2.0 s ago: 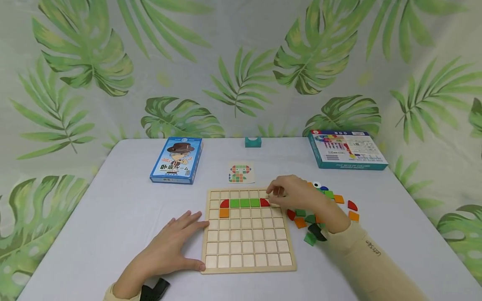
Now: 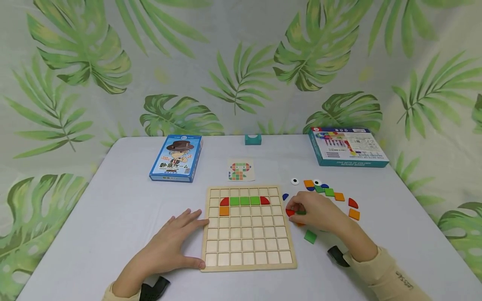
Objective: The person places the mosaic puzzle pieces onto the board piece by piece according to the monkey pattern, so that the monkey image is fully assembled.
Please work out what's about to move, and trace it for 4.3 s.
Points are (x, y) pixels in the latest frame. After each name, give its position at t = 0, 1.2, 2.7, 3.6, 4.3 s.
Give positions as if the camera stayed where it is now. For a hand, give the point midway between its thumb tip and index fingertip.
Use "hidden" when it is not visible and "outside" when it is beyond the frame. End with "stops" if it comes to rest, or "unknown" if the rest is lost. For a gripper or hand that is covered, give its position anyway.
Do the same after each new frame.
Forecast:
red quarter-circle tile: (291, 212) (258, 205) (224, 221) stops
right hand: (290, 214) (260, 207) (227, 223) (227, 223) (261, 203)

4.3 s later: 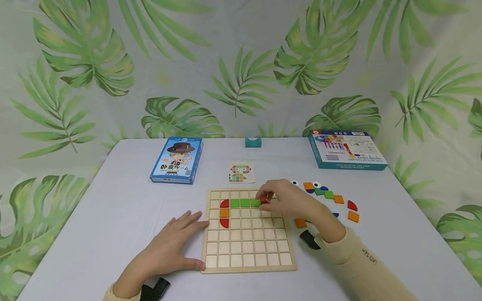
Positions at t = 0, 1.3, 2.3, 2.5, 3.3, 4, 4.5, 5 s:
lime green square tile: hidden (308, 203) (304, 200) (301, 198) (255, 210) (237, 221) stops
right hand: (261, 204) (308, 201) (306, 201) (303, 199) (259, 211) (240, 221) stops

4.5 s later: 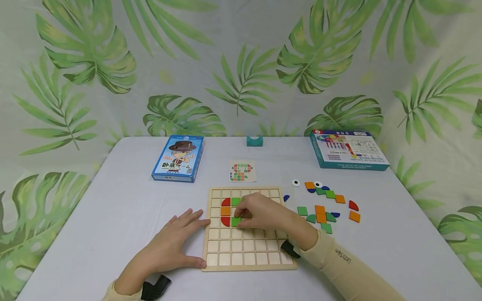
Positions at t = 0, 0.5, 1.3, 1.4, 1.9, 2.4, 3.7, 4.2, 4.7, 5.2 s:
mint green square tile: (303, 211) (303, 211) (303, 211) (303, 211) (303, 211) (303, 210) (297, 206) (282, 208) (267, 216) (259, 221)
right hand: (240, 223) (240, 224) (264, 208) (272, 204) (305, 203) (306, 209) (299, 207) (285, 209) (270, 217) (262, 221)

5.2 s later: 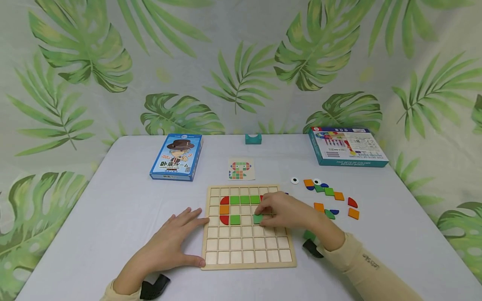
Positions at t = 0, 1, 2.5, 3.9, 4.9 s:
red quarter-circle tile: (352, 202) (352, 202) (352, 203) (354, 204) (341, 197)
right hand: (261, 219) (261, 218) (351, 204) (356, 206) (341, 200)

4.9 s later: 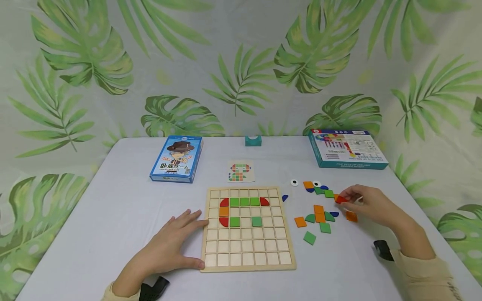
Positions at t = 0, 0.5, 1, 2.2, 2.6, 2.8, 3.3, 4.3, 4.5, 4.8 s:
red quarter-circle tile: (341, 199) (316, 201) (294, 205) (268, 220) stops
right hand: (341, 202) (316, 203) (296, 206) (271, 220) (269, 220) (269, 220) (271, 217) (310, 185) stops

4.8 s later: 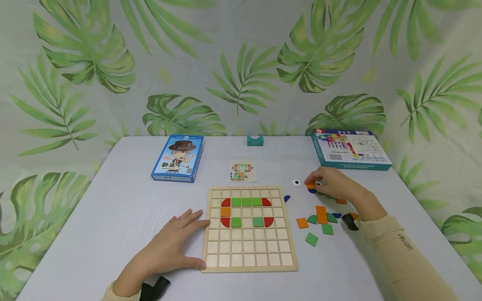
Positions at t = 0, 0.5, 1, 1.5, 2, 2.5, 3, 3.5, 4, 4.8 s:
orange square tile: (311, 186) (311, 183) (303, 183) (284, 196) (274, 208) (270, 211) stops
right hand: (310, 186) (311, 183) (305, 184) (287, 197) (275, 208) (272, 211) (271, 212) (270, 211) (291, 188) (296, 185)

